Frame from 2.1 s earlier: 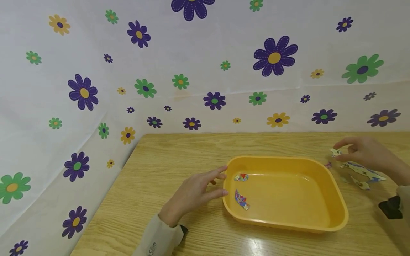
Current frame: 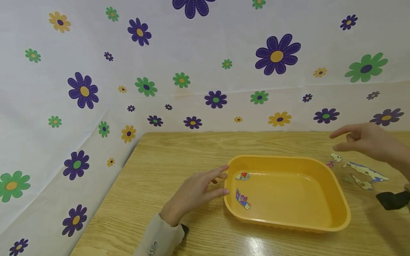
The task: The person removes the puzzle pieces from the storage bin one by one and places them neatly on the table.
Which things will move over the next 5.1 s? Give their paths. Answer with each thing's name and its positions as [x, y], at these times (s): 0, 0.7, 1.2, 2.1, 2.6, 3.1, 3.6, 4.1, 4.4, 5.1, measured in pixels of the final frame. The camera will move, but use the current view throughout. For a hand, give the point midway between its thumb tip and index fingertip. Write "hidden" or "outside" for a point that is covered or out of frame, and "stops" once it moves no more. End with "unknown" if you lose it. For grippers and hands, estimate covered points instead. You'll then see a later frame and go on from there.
right hand: [328, 143] [309, 139] [293, 139] [263, 152] [250, 165] [243, 173] [239, 176] [240, 180] stops

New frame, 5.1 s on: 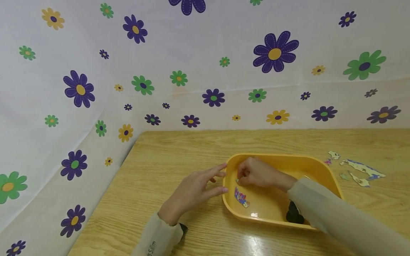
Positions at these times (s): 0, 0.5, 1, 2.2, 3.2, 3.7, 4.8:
tiny cream puzzle piece: [238, 180] [241, 183] [241, 183] [248, 166] [277, 147] [293, 139] [331, 139]
right hand: [239, 180] [240, 183] [241, 184] [246, 166] [274, 148] [290, 140] [328, 140]

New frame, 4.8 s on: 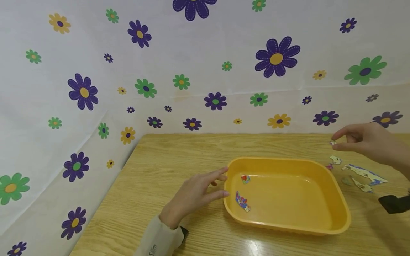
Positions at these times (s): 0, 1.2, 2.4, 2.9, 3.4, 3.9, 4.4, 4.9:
tiny cream puzzle piece: [333, 143] hidden hidden hidden [379, 171] stops

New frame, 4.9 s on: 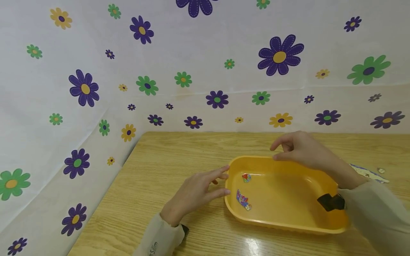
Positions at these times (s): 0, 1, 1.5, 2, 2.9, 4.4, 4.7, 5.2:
red and green puzzle piece: [247, 178] [247, 178] [247, 178] [247, 180] [264, 166] [353, 153] [366, 153] [353, 165]
right hand: [270, 154] [248, 174] [247, 176] [246, 179] [262, 166] [347, 154] [359, 155] [348, 166]

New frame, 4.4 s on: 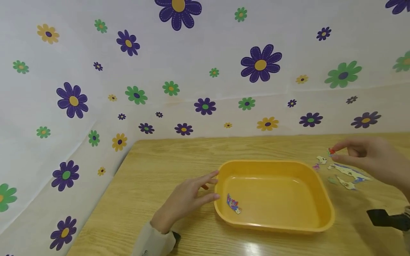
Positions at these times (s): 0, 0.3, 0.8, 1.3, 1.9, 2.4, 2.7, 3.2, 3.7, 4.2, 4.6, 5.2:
red and green puzzle piece: [331, 153] [343, 152] [334, 164] [329, 173] [327, 174] [326, 176] [327, 175] stops
right hand: [328, 154] [339, 154] [330, 165] [325, 173] [324, 170] [325, 175] [325, 175] [332, 183] [329, 182] [324, 163] [306, 149] [256, 157]

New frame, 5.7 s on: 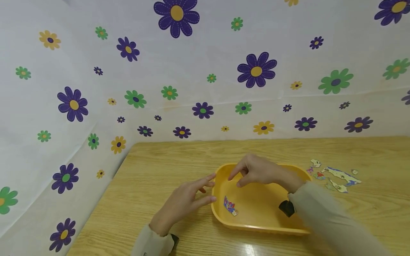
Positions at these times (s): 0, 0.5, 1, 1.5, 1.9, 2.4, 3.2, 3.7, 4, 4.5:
purple and blue puzzle piece: [230, 206] [230, 206] [230, 208] [231, 210] [231, 209] [230, 203] [232, 190] [238, 181] [246, 174] [255, 172]
right hand: [234, 181] [230, 199] [231, 202] [232, 203] [234, 204] [235, 199] [236, 188] [243, 180] [249, 174] [258, 171]

